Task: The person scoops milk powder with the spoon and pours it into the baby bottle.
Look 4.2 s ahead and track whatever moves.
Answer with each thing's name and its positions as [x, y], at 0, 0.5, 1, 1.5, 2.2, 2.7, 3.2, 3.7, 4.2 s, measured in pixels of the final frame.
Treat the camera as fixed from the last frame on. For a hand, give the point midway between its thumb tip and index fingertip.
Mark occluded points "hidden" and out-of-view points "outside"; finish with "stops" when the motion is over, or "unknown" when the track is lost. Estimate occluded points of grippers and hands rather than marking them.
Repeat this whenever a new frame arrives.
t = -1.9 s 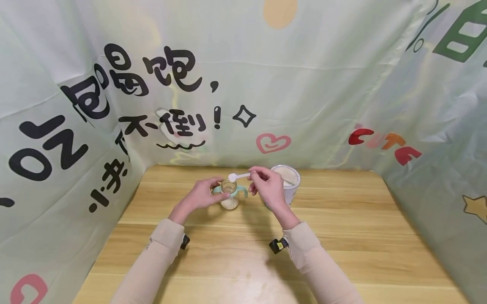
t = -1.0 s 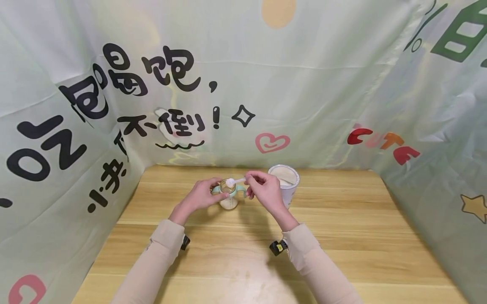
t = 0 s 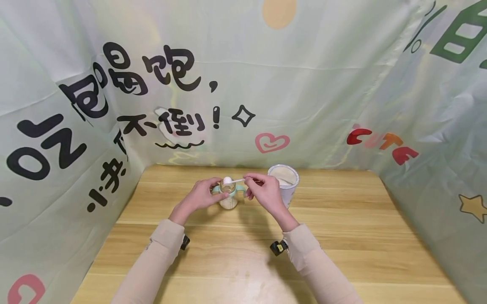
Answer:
small white plastic measuring spoon: [234, 181] [233, 180] [233, 180] [234, 180] [240, 176] [248, 174] [261, 170] [273, 169] [283, 171]
left hand: [230, 188] [230, 188] [230, 188] [230, 188] [231, 183] [237, 179] [245, 177] [255, 175] [268, 175]
right hand: [248, 179] [248, 179] [249, 179] [251, 177] [257, 172] [266, 169] [280, 167] [293, 167] [304, 169]

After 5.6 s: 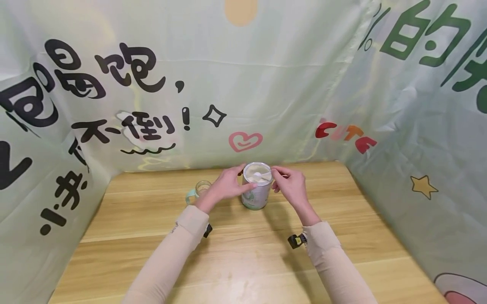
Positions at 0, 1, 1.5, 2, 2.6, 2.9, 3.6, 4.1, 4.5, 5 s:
right hand: [275, 170] [268, 174] [264, 177] [264, 176] [266, 173] [268, 172] [271, 169] [272, 169] [274, 169] [277, 167]

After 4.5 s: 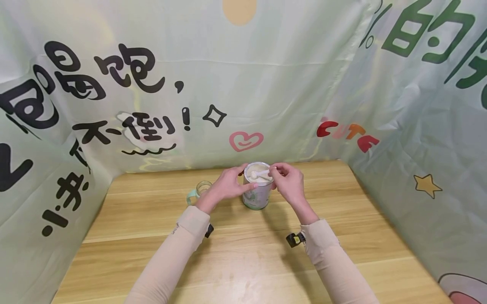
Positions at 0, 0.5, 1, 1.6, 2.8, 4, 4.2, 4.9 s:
small white plastic measuring spoon: [260, 173] [260, 171] [257, 168] [245, 168] [224, 176] [215, 181] stops
left hand: [256, 174] [256, 174] [251, 173] [237, 175] [215, 183] [207, 190] stops
right hand: [274, 169] [278, 167] [276, 163] [264, 163] [241, 169] [228, 178] stops

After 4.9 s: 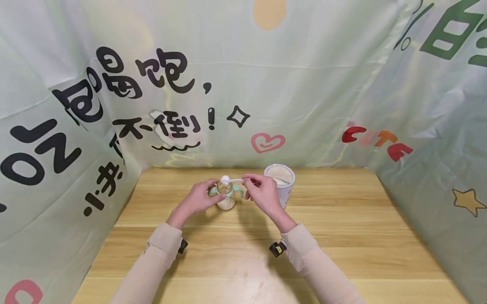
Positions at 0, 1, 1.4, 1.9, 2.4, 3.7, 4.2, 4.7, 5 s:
small white plastic measuring spoon: [232, 180] [232, 179] [232, 180] [232, 180] [233, 184] [245, 176] [260, 171] [273, 169] [280, 170]
left hand: [227, 189] [226, 189] [226, 188] [226, 188] [226, 188] [231, 184] [240, 179] [251, 175] [259, 175]
right hand: [246, 179] [247, 180] [247, 180] [248, 182] [249, 185] [264, 175] [280, 169] [293, 168] [300, 169]

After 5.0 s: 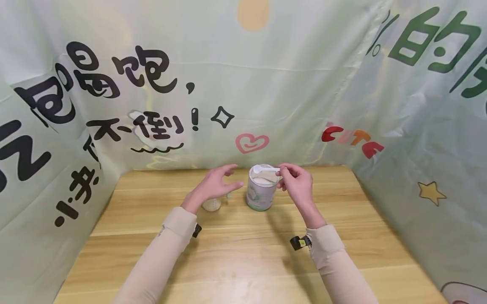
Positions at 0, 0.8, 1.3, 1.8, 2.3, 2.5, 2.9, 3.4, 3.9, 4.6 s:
small white plastic measuring spoon: [265, 170] [274, 175] [273, 177] [269, 176] [267, 180] stops
left hand: [244, 175] [259, 175] stops
right hand: [284, 168] [291, 172] [288, 176] [282, 175] [278, 176] [279, 177] [276, 177] [273, 178] [279, 175] [277, 175]

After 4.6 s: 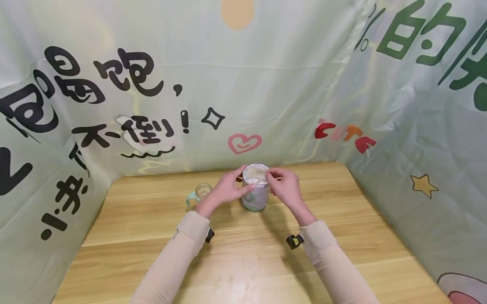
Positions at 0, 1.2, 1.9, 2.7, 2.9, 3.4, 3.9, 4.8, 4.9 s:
small white plastic measuring spoon: [260, 181] [259, 180] [260, 176] [260, 175] [260, 175] [260, 174] [261, 172] [252, 169] [250, 169]
left hand: [256, 176] [254, 175] [254, 176] [254, 176] [254, 175] [255, 175] [254, 176] [241, 173] [238, 173]
right hand: [270, 174] [265, 174] [270, 170] [271, 170] [271, 170] [272, 169] [277, 167] [269, 163] [268, 163]

